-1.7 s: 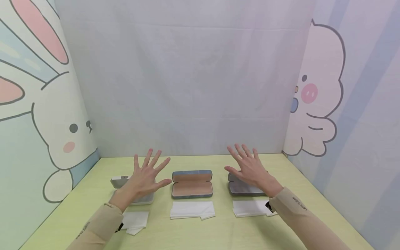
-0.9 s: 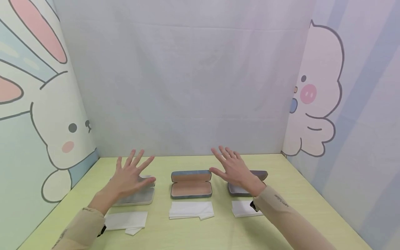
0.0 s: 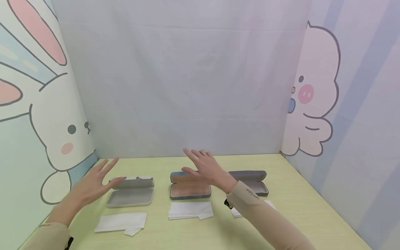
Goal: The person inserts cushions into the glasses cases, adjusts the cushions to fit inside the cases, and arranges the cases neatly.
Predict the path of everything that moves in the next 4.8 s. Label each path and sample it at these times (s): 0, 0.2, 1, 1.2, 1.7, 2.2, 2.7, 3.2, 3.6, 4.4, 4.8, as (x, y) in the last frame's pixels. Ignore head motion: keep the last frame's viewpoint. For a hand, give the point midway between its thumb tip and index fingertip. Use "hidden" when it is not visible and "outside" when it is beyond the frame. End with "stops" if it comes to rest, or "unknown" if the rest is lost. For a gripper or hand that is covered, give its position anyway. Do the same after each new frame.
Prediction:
left hand: (116, 170) (110, 171) (92, 187) (90, 197) (92, 214) (94, 222) (97, 221) (99, 221) (100, 223) (103, 226) (103, 227)
right hand: (183, 162) (178, 163) (161, 174) (156, 179) (148, 198) (141, 216) (138, 224) (136, 227) (138, 225) (137, 229) (138, 232)

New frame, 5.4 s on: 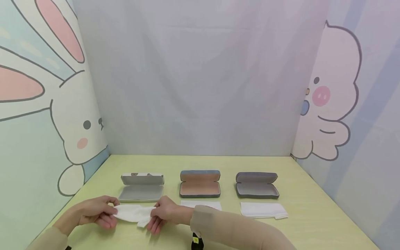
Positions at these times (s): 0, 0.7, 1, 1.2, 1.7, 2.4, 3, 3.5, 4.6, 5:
folded white cloth cushion: (134, 213) (137, 200) (139, 195) (139, 191) (140, 189) (143, 190) stops
left hand: (114, 214) (116, 203) (119, 198) (119, 195) (121, 191) (123, 193) (125, 193) (123, 195) (119, 199) (122, 190)
right hand: (149, 221) (152, 205) (151, 200) (152, 195) (152, 192) (157, 192) (157, 195) (159, 195) (158, 196) (158, 190)

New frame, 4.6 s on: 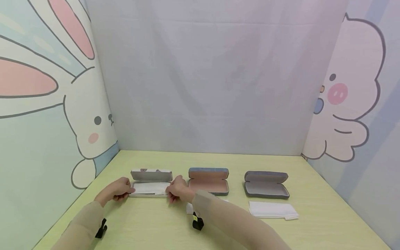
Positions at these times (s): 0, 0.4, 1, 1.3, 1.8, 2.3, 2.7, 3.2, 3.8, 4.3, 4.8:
left hand: (129, 194) (131, 185) (131, 187) (132, 187) (132, 188) (132, 187) (134, 188) (135, 191) stops

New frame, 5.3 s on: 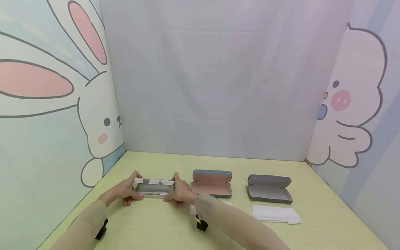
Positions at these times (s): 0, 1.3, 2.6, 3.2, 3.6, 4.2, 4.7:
left hand: (141, 190) (140, 191) (139, 189) (155, 173) (167, 173) (179, 181) (185, 186)
right hand: (165, 193) (165, 194) (167, 191) (175, 171) (190, 168) (207, 171) (217, 176)

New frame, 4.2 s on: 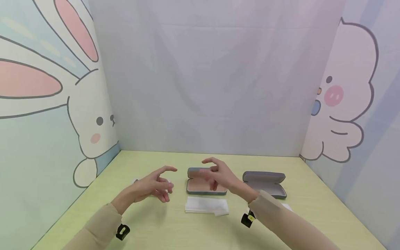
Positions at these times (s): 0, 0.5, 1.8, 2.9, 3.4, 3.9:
left hand: (173, 180) (179, 185) (187, 202) (188, 204) (190, 206) (190, 208)
right hand: (201, 169) (211, 175) (225, 203) (224, 208) (223, 210) (223, 211)

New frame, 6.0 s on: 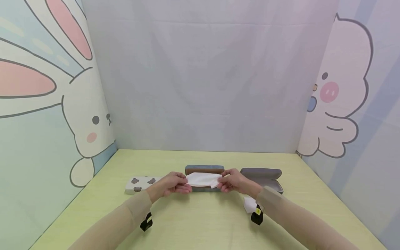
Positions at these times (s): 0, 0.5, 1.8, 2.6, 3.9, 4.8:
left hand: (187, 183) (187, 182) (188, 183) (187, 191) (190, 181) (190, 182)

